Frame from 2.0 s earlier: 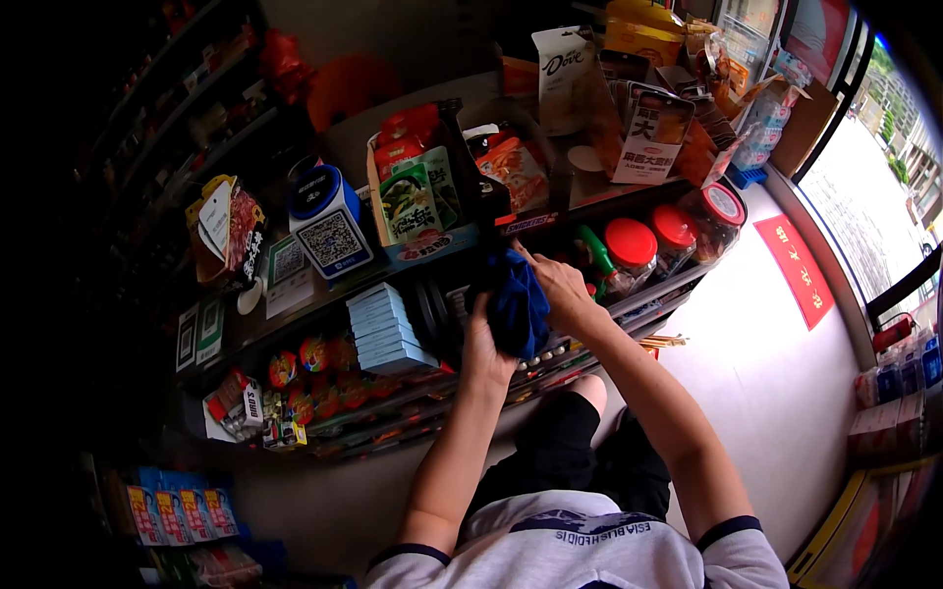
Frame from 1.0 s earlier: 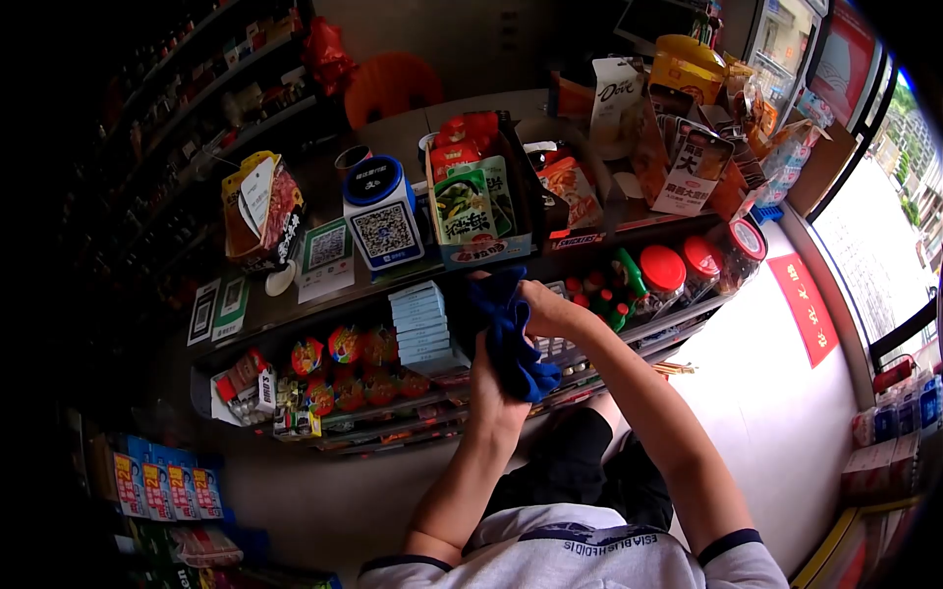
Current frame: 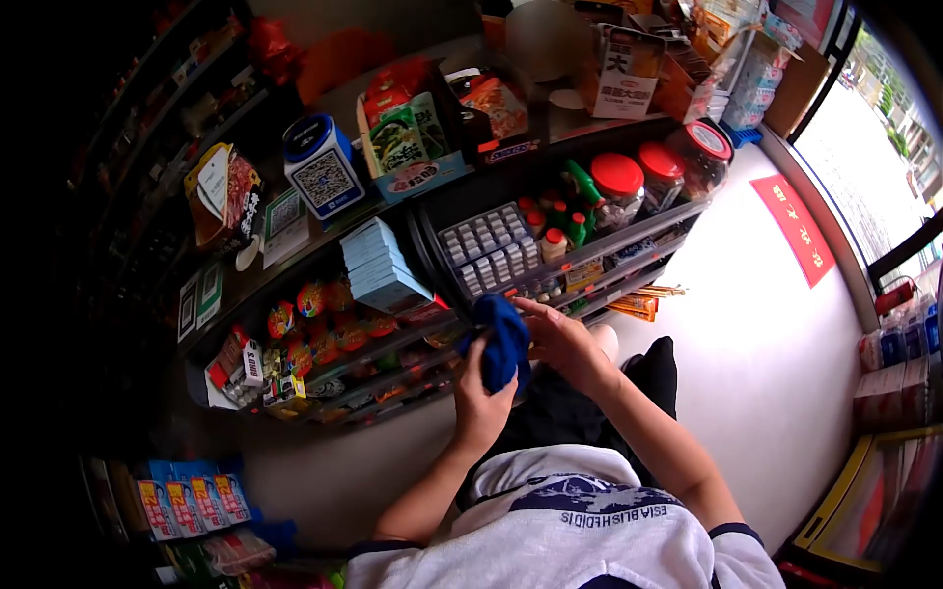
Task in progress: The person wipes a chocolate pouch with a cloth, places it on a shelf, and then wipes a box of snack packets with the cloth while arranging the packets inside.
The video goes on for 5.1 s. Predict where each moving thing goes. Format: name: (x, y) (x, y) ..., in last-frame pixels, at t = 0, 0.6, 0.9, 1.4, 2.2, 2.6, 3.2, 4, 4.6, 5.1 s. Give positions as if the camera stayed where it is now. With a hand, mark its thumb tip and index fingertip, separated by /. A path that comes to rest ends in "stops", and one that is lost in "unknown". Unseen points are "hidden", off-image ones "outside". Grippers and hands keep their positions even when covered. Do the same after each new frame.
blue cleaning cloth: (501, 342) (572, 381) (635, 390) (692, 373) (742, 385) (738, 407) (737, 404) (689, 415) (668, 420) (724, 429)
orange and white box of snack packets: (623, 74) (623, 74) (623, 74) (623, 74) (616, 63) (608, 56) (604, 78) (643, 404) (619, 414) (642, 420)
left hand: (517, 370)/(498, 331) (521, 371)/(530, 347) (612, 361)/(627, 348) (680, 359)/(692, 338) (651, 97)/(594, 49) (644, 94)/(579, 51) (648, 119)/(563, 81) (622, 468)/(621, 415) (603, 437)/(596, 412) (637, 431)/(624, 430)
right hand: (548, 315)/(519, 302) (637, 367)/(592, 350) (681, 420)/(663, 367) (718, 398)/(722, 383) (728, 341)/(724, 343) (726, 373)/(720, 375) (721, 364)/(719, 365) (685, 379)/(679, 375) (676, 398)/(661, 388) (754, 416)/(729, 396)

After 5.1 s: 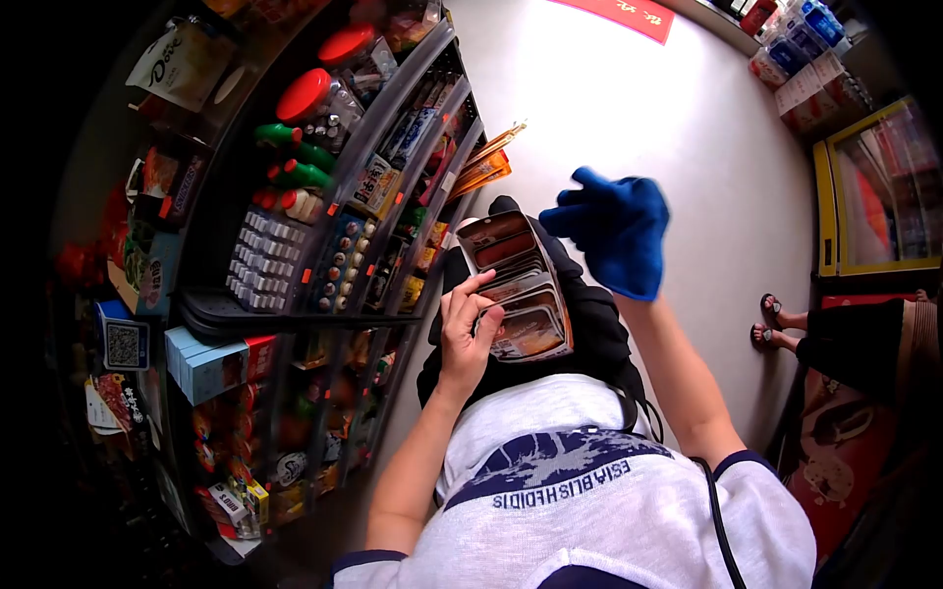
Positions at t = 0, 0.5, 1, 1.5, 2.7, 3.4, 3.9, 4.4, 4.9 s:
blue cleaning cloth: (616, 228) (523, 278) (565, 223) (543, 239) (601, 251) (545, 251) (554, 259) (567, 270) (572, 275)
orange and white box of snack packets: (516, 287) (550, 259) (556, 280) (558, 295) (572, 287) (573, 289) (571, 279) (562, 278) (563, 268)
left hand: (504, 308)/(498, 315) (533, 301)/(515, 261) (505, 279)/(522, 242) (508, 314)/(526, 286) (535, 326)/(546, 298) (540, 325)/(543, 301) (539, 328)/(533, 281) (533, 321)/(526, 269) (534, 324)/(541, 268)
right hand: (643, 186)/(588, 187) (528, 316)/(534, 247) (583, 199)/(586, 174) (566, 275)/(567, 271) (611, 207)/(607, 234) (572, 253)/(580, 253) (586, 290)/(582, 275) (598, 286)/(598, 281) (576, 343)/(553, 322)

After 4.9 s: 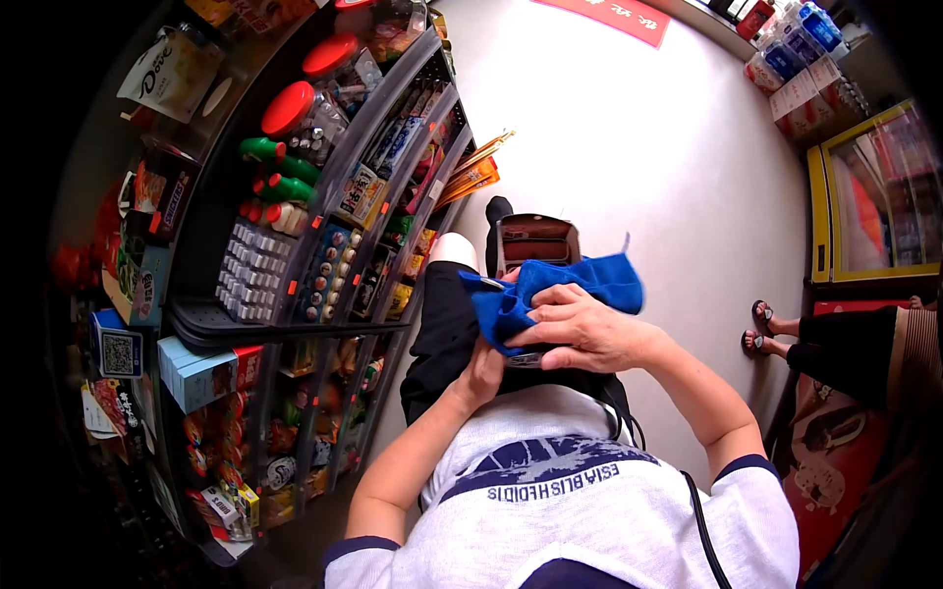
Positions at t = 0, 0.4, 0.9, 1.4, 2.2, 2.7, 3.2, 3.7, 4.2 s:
blue cleaning cloth: (545, 294) (533, 297) (600, 279) (518, 299) (507, 274) (516, 288) (528, 217) (525, 245) (502, 223)
orange and white box of snack packets: (536, 287) (528, 293) (528, 285) (520, 276) (538, 294) (533, 292) (533, 304) stops
left hand: (509, 341)/(518, 284) (503, 336)/(507, 282) (509, 334)/(519, 272) (513, 319)/(510, 274) (552, 340)/(539, 306) (538, 344)/(535, 309) (549, 344)/(502, 273) (549, 351)/(501, 276) (546, 351)/(504, 285)
right hand: (547, 362)/(526, 340) (585, 351)/(564, 334) (598, 341)/(582, 325) (556, 353)/(533, 349) (554, 311)/(528, 289) (557, 312)/(565, 299) (534, 275)/(546, 245) (521, 282)/(538, 259) (511, 270)/(509, 251)

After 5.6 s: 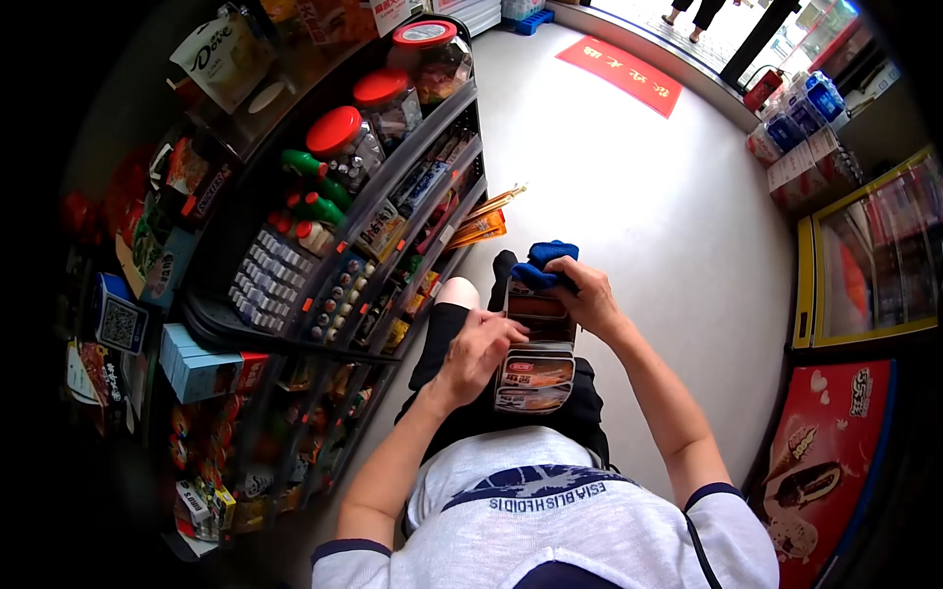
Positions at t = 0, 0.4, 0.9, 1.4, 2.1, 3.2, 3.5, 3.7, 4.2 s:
blue cleaning cloth: (545, 265) (522, 271) (517, 274) (522, 280) (505, 318) (528, 307) (597, 280) (517, 333) (559, 360)
orange and white box of snack packets: (536, 348) (516, 356) (514, 364) (517, 374) (515, 387) (517, 374) (512, 366) (517, 379) (520, 368)
left hand: (516, 347)/(519, 333) (497, 320)/(497, 305) (489, 330)/(498, 312) (502, 343)/(499, 327) (504, 358)/(493, 356) (515, 345)/(507, 337) (501, 341)/(500, 331) (494, 344)/(498, 317) (495, 335)/(500, 313)
right hand: (555, 288)/(548, 270) (535, 295)/(529, 274) (526, 296)/(520, 276) (526, 307)/(522, 285) (522, 360)/(509, 332) (554, 335)/(533, 320) (607, 312)/(592, 291) (546, 355)/(535, 336) (581, 355)/(559, 346)

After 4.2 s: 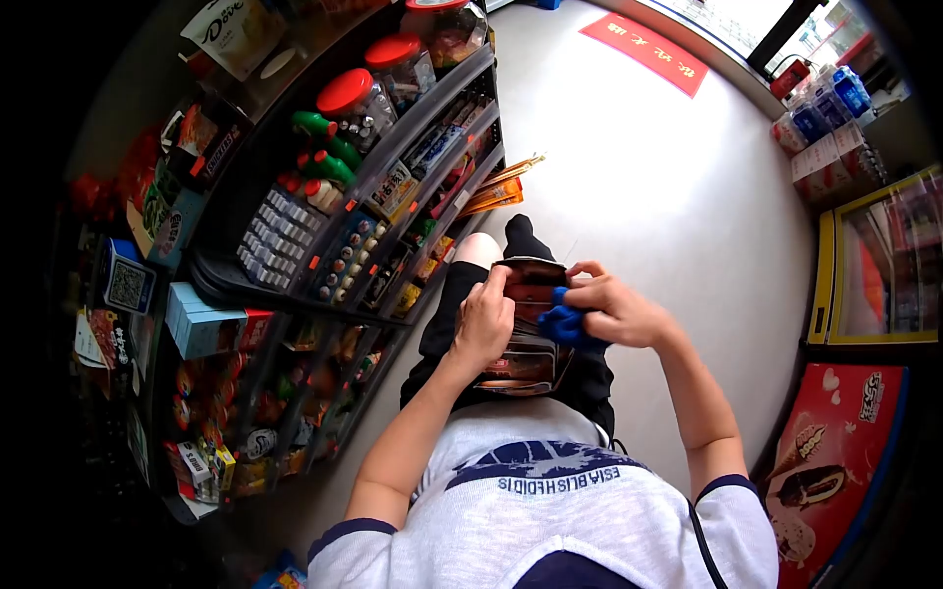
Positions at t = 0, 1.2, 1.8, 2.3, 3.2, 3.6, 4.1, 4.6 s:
blue cleaning cloth: (564, 322) (498, 350) (564, 365) (563, 245) (566, 252) (471, 167) (308, 74) (272, 46)
orange and white box of snack packets: (525, 330) (523, 313) (519, 322) (532, 316) (539, 316) (479, 259) hidden hidden
left hand: (501, 295)/(507, 274) (495, 273)/(526, 267) (501, 281)/(524, 272) (505, 289)/(519, 269) (494, 307)/(519, 295) (434, 273)/(470, 260) unknown
right hand: (587, 318)/(565, 308) (515, 382)/(508, 355) (591, 398)/(590, 368) (555, 274)/(561, 254) (567, 280)/(561, 257) (467, 187)/(471, 165) (296, 68)/(309, 57) (274, 61)/(274, 49)

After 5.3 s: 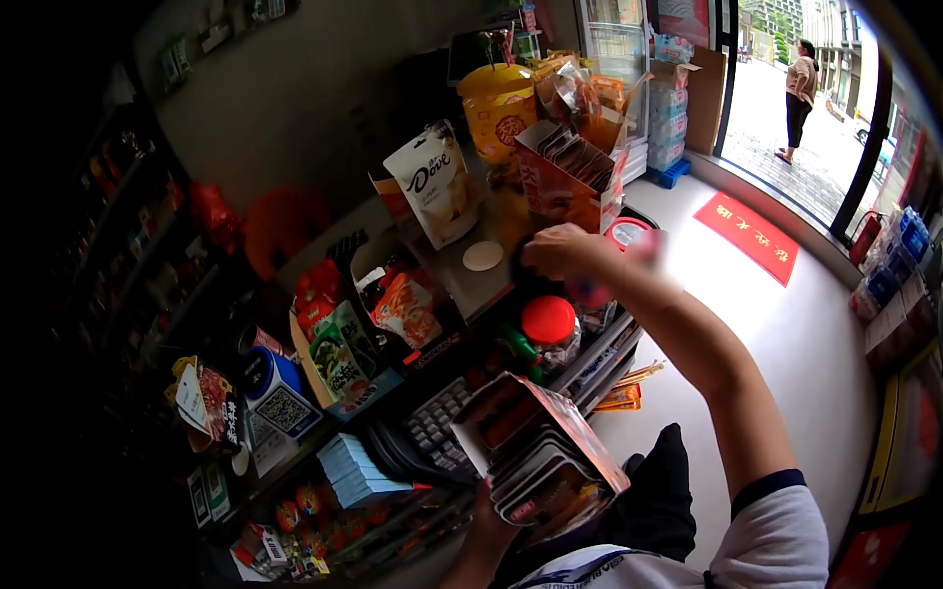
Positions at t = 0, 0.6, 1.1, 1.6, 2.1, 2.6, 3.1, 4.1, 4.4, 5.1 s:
blue cleaning cloth: (530, 258) (706, 438) (719, 469) (697, 479) (714, 489) (712, 491) (743, 483) (689, 577) (692, 577) (714, 540)
orange and white box of snack packets: (539, 456) (559, 262) (525, 210) stops
red and white box of snack packets: (570, 177) (570, 177) (570, 177) (570, 177) (574, 171) (598, 175) (678, 210) (682, 537) (680, 543) (677, 563)
left hand: (479, 474)/(516, 456) (497, 269)/(534, 256) (479, 188)/(506, 198) (548, 235)/(528, 218) (559, 171)/(578, 181) (589, 176)/(597, 184) (658, 234)/(666, 228) (652, 568)/(656, 537) (651, 565)/(639, 523) (673, 559)/(675, 510)
right hand: (535, 270)/(533, 264) (703, 435)/(705, 413) (713, 471)/(711, 457) (698, 475)/(692, 464) (716, 485)/(711, 478) (716, 485)/(709, 479) (750, 474)/(744, 465) (673, 576)/(712, 553) (681, 573)/(713, 551) (712, 530)/(730, 511)

